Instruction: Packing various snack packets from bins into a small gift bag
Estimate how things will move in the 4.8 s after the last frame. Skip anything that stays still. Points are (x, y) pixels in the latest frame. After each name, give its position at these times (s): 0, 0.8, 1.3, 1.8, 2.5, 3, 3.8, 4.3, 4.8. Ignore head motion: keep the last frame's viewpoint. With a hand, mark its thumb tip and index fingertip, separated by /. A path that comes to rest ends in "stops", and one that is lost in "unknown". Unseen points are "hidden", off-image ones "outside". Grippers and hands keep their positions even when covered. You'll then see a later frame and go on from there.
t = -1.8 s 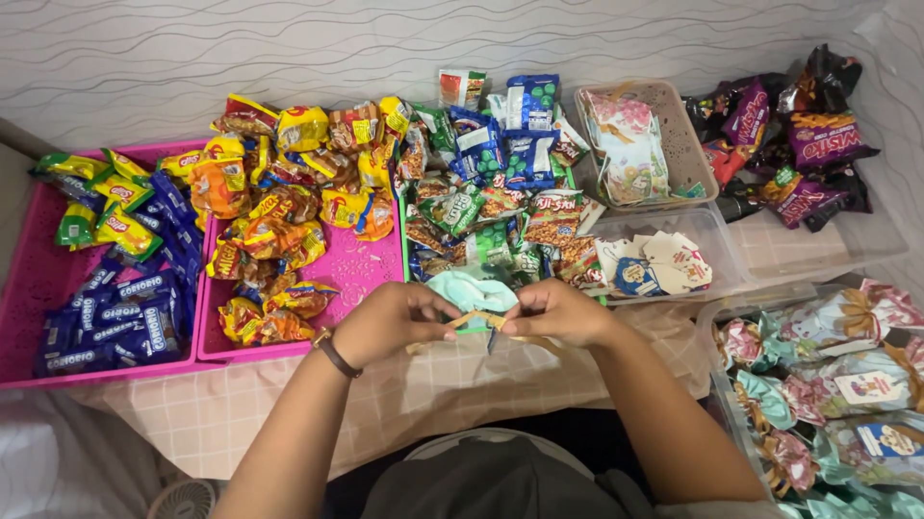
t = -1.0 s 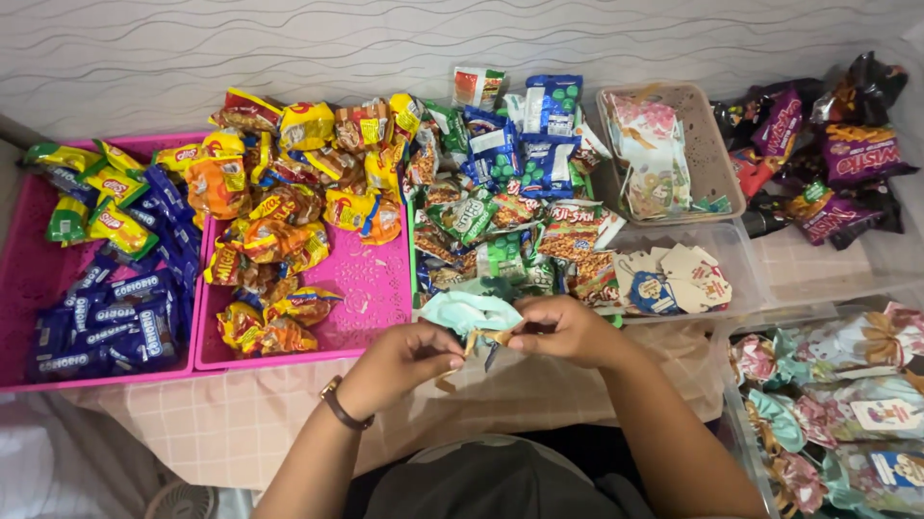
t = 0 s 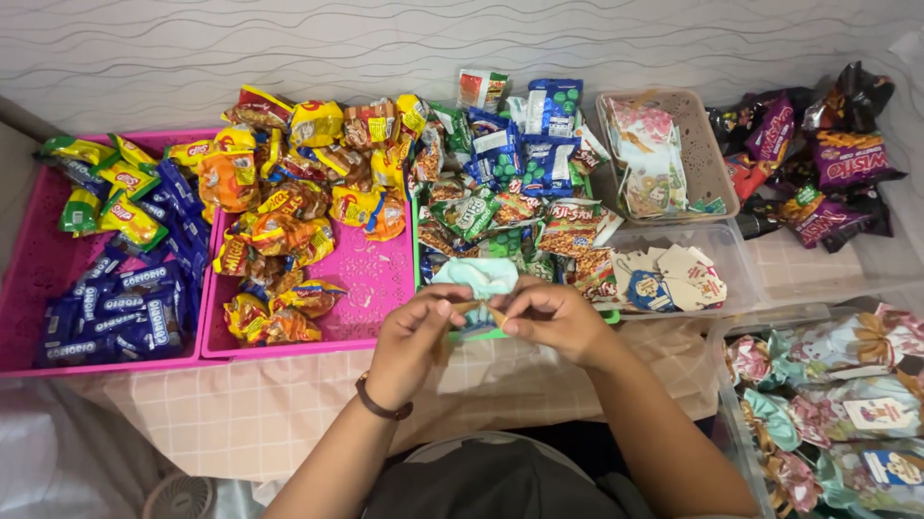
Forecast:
mint green gift bag with gold ribbon: (478, 294) (480, 278) (480, 278) (482, 279) (483, 274) (483, 275) (489, 274) (484, 289) (486, 275)
left hand: (445, 302)/(462, 321) (455, 320)/(464, 297) (475, 329)/(479, 316) (479, 308)/(478, 297) (480, 281)/(481, 268) (480, 282)/(480, 266) (489, 291)/(476, 258) (476, 296)/(487, 269) (485, 295)/(480, 277)
right hand: (501, 330)/(505, 325) (527, 281)/(523, 284) (514, 278)/(507, 279) (493, 286)/(493, 278) (491, 278)/(497, 268) (495, 266)/(500, 251) (495, 281)/(491, 272) (495, 302)/(490, 306) (498, 297)/(485, 299)

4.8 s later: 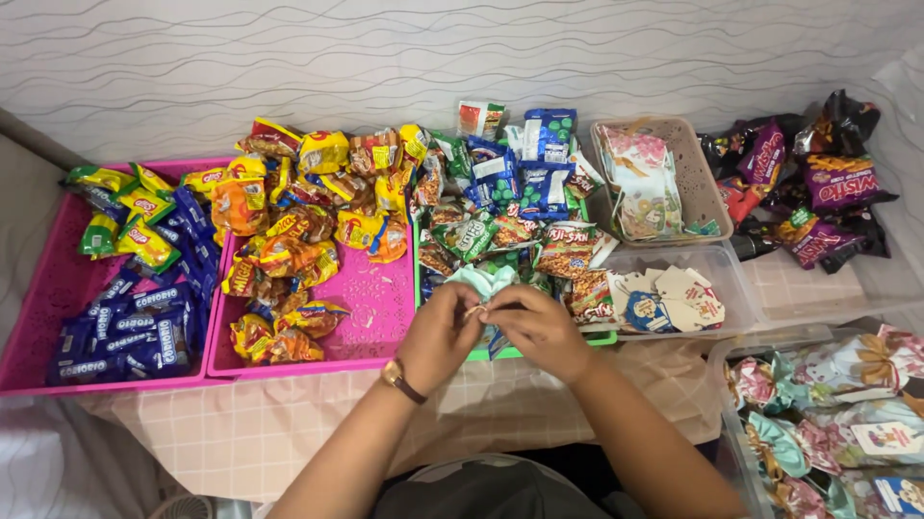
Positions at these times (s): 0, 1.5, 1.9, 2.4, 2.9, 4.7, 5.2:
mint green gift bag with gold ribbon: (484, 297) (472, 308) (475, 309) (484, 311) (502, 322) outside outside
left hand: (483, 317)/(478, 300) (447, 296)/(447, 298) (436, 290)/(440, 291) (461, 309)/(457, 288) (476, 336)/(463, 336) unknown
right hand: (494, 319)/(482, 321) (488, 342)/(492, 344) (504, 350)/(512, 349) (526, 313)/(528, 284) (480, 336)/(474, 285) outside outside

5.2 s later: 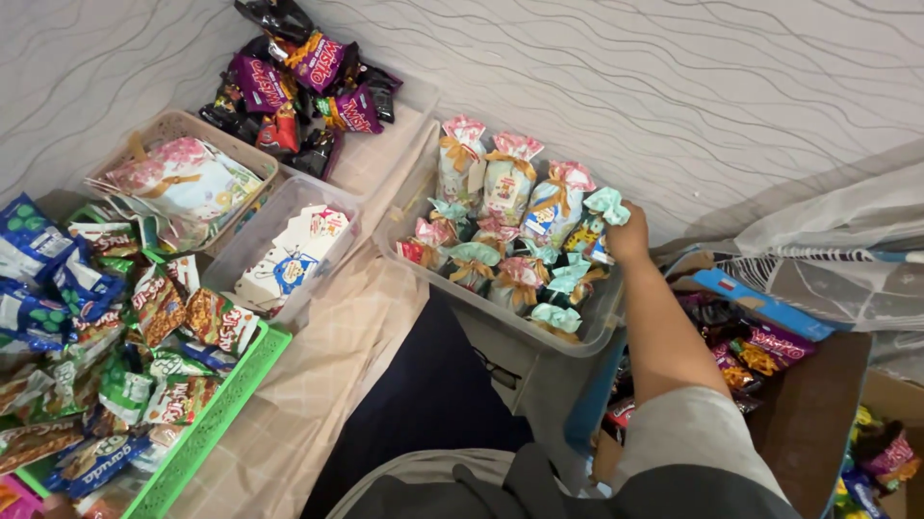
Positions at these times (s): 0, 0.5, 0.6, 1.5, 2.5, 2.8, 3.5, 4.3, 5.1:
pink floral gift bag with gold ribbon: (183, 182) (183, 182) (183, 182) (183, 182) (163, 186) (143, 189) (77, 417) (33, 498) outside
right hand: (606, 211)/(608, 209) (591, 247)/(593, 223) (591, 246)/(592, 222) (335, 183)/(331, 178) (188, 212)/(211, 205) (161, 188)/(189, 187) (158, 477)/(165, 468) (119, 456)/(124, 432) (126, 482)/(161, 467)

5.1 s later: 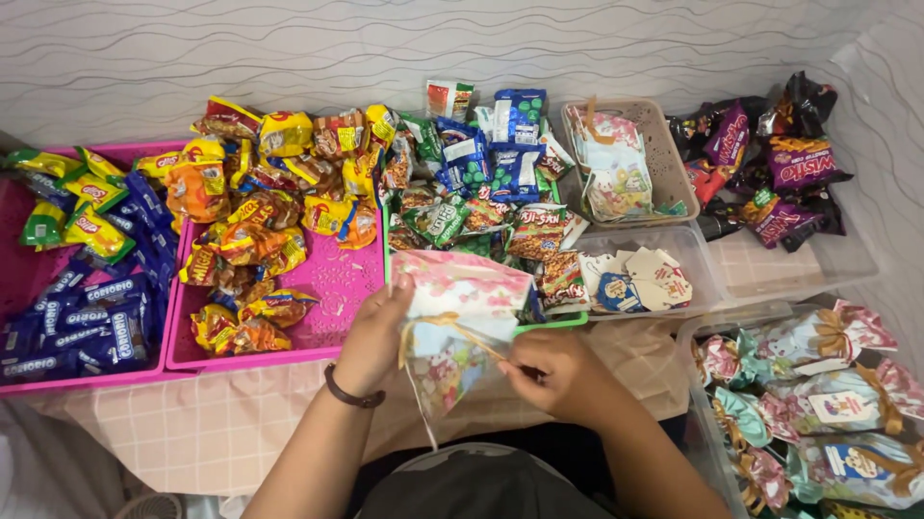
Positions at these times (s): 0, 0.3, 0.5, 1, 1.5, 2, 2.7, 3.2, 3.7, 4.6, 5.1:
pink floral gift bag with gold ribbon: (456, 326) (463, 333) (471, 350) (454, 382) (468, 421) (506, 419) (574, 408) (592, 368) (582, 323) (553, 320) (546, 312)
purple Twistko snack packet: (784, 221) (784, 221) (784, 221) (784, 221) (784, 221) (784, 221) (784, 221) (784, 221) (801, 213) (767, 231) (763, 240)
left hand: (412, 274)/(438, 299) (430, 297)/(451, 321) (462, 324)/(479, 324) (452, 341)/(447, 331) (454, 375)/(449, 376) (440, 400)/(444, 377) (551, 391)/(523, 394) (525, 360)/(567, 323) (532, 331)/(555, 296) (492, 322)/(529, 286) (485, 319)/(520, 272)
right hand: (502, 363)/(525, 376) (538, 336)/(531, 307) (506, 347)/(507, 330) (476, 412)/(497, 396) (489, 415)/(527, 414) (552, 394)/(591, 403) (561, 443)/(568, 431) (767, 288)/(717, 266) (800, 197)/(871, 202) (749, 248)/(749, 206) (768, 234)/(769, 240)

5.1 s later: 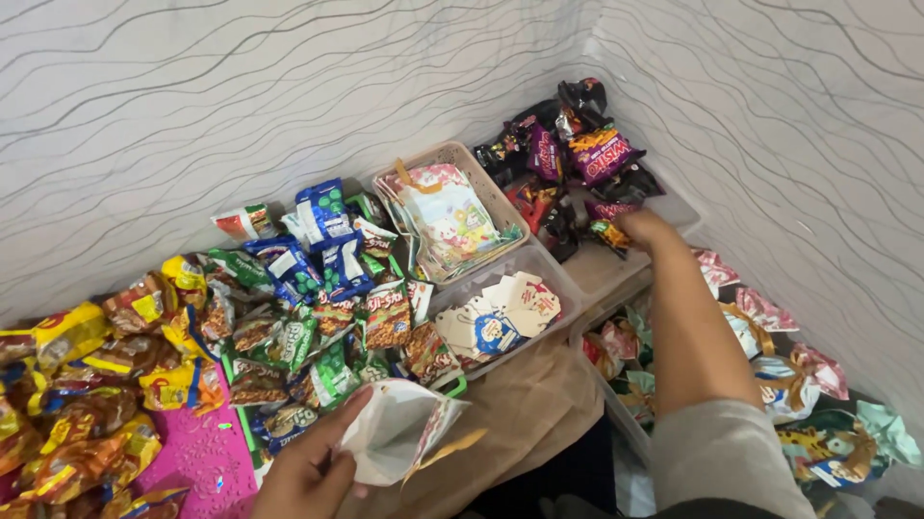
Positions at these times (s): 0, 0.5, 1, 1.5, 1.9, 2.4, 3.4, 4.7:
pink floral gift bag with gold ribbon: (399, 431) (372, 423) outside outside outside outside outside (264, 434)
purple Twistko snack packet: (614, 223) (548, 164) (246, 501) outside outside outside outside hidden
left hand: (348, 460)/(369, 390) (320, 462)/(336, 386) outside/(289, 458) outside/(275, 500) outside/(252, 465) outside/(247, 461) outside/(238, 498) (314, 468)/(257, 412)
right hand: (614, 218)/(619, 221) (568, 196)/(585, 142) (323, 490)/(266, 464) outside outside/(274, 515) outside/(283, 516) outside (279, 489)/(316, 470)

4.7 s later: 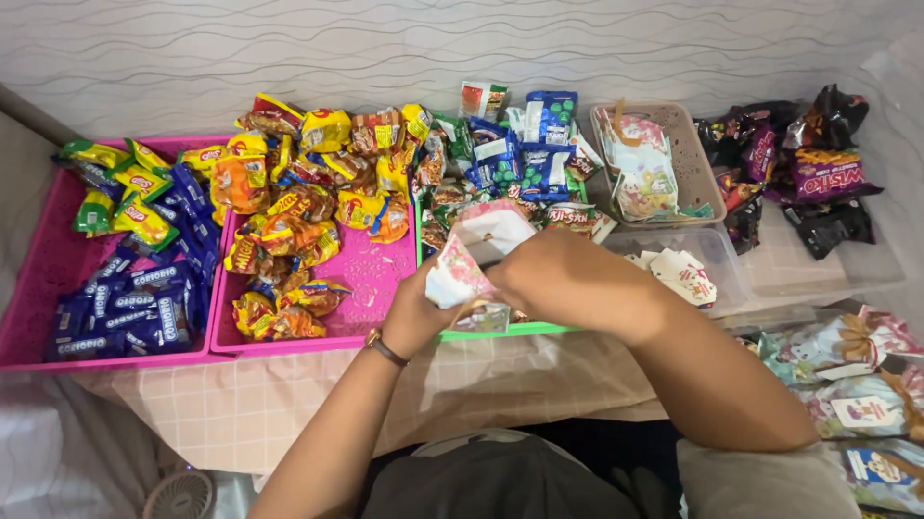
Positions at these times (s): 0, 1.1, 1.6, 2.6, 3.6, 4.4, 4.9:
pink floral gift bag with gold ribbon: (475, 259) (484, 282) (477, 312) (494, 294) (490, 310) (487, 247) (480, 225)
blue snack packet with green dots: (494, 157) (494, 157) (494, 157) (492, 151) (491, 311) hidden hidden
left hand: (482, 311)/(455, 246) (465, 348)/(504, 312) (420, 323)/(468, 289) (458, 300)/(508, 262) (460, 314)/(513, 271) (477, 285)/(476, 230) (482, 268)/(462, 205)
right hand: (500, 297)/(526, 299) (467, 362)/(480, 337) (522, 366)/(493, 355) (507, 175)/(482, 154) (532, 312)/(503, 303) (501, 257)/(497, 256) (491, 243)/(499, 242)

